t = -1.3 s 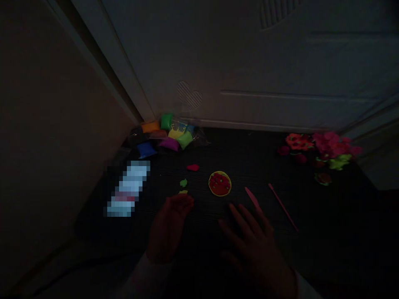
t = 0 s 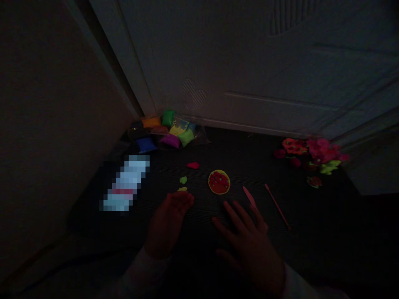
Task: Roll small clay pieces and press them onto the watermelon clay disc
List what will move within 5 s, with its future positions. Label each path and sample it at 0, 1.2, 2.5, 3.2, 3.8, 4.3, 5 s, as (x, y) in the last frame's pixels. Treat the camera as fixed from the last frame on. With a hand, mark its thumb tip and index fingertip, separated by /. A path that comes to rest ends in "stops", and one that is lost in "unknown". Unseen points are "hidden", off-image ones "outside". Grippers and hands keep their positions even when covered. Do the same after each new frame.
right hand: (223, 241)/(215, 215) (218, 245)/(212, 214) (215, 241)/(212, 210) (212, 242)/(209, 212) stops

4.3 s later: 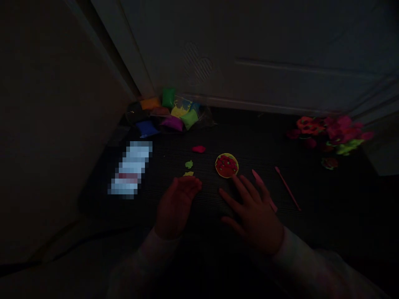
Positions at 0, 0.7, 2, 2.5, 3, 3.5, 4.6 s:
right hand: (221, 221)/(218, 193) (219, 222)/(215, 195) (227, 215)/(221, 191) (225, 208)/(222, 195) (222, 200)/(223, 199) (218, 223)/(218, 197) (220, 220)/(223, 195)

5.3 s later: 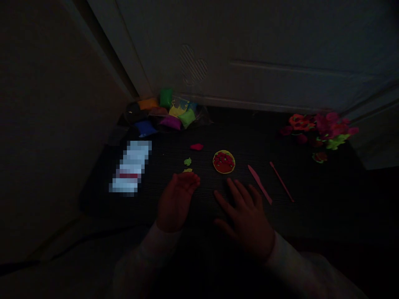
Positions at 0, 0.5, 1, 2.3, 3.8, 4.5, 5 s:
left hand: (176, 173)/(189, 174) (176, 174)/(189, 174) (175, 172)/(189, 174) (224, 198)/(226, 197) (219, 211)/(224, 198) (221, 212)/(224, 197) (217, 207)/(218, 194)
right hand: (217, 217)/(216, 191) (218, 215)/(218, 189) (220, 213)/(217, 189) (229, 200)/(226, 197) (230, 215)/(225, 200) (234, 215)/(228, 203) (228, 215)/(222, 198)

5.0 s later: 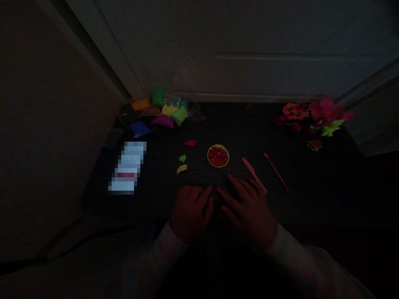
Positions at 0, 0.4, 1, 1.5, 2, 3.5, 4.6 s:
small red clay strip: hidden hidden hidden (226, 192) (219, 194) (218, 195) (216, 195)
left hand: (212, 200)/(213, 188) (212, 200)/(214, 189) (213, 201)/(216, 189) (218, 206)/(222, 192) (214, 198)/(217, 187) (215, 198)/(216, 194) (214, 197)/(215, 195)
right hand: (223, 208)/(217, 191) (220, 209)/(215, 190) (229, 201)/(221, 190) (233, 200)/(227, 190) (227, 197)/(224, 194) (223, 198)/(219, 194) (220, 197)/(217, 195)

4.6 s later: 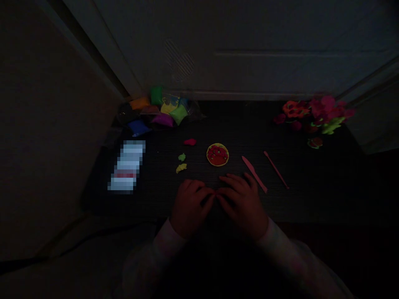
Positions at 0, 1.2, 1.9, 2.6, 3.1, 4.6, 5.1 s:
pink plastic clay knife: (254, 174) (254, 174) (253, 166) (247, 199) (224, 196) (228, 192) (224, 196)
left hand: (213, 196)/(214, 193) (210, 195)/(211, 193) (211, 196)/(211, 195) (210, 197)/(211, 192) (207, 198)/(216, 192) (202, 194)/(207, 184) (203, 196)/(210, 190)
right hand: (219, 196)/(216, 193) (221, 196)/(219, 194) (259, 173)/(257, 172) (254, 204)/(247, 199) (233, 205)/(223, 197) (237, 200)/(226, 193) (237, 205)/(223, 194)

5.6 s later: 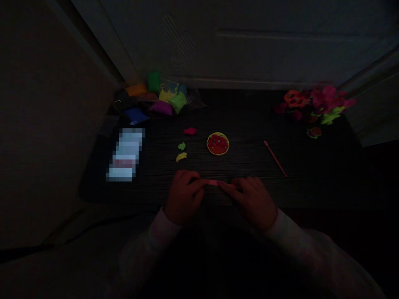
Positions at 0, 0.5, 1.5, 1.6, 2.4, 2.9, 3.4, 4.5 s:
pink plastic clay knife: (219, 184) (228, 181) (224, 184) (223, 184) (240, 180) (239, 185) (255, 165) (260, 172)
small red clay strip: (215, 184) (215, 184) hidden hidden hidden hidden (216, 179) (225, 189)
left hand: (199, 186)/(209, 181) (203, 183)/(207, 178) (204, 191)/(211, 183) (205, 191)/(211, 183) (212, 184)/(210, 171) (216, 180)/(219, 177) (214, 181)/(217, 177) (219, 194)/(216, 180)
right hand: (232, 193)/(217, 183) (240, 189)/(225, 179) (240, 195)/(223, 184) (241, 195)/(224, 184) (249, 187)/(235, 178) (244, 189)/(230, 184) (262, 177)/(256, 163) (228, 189)/(227, 189)

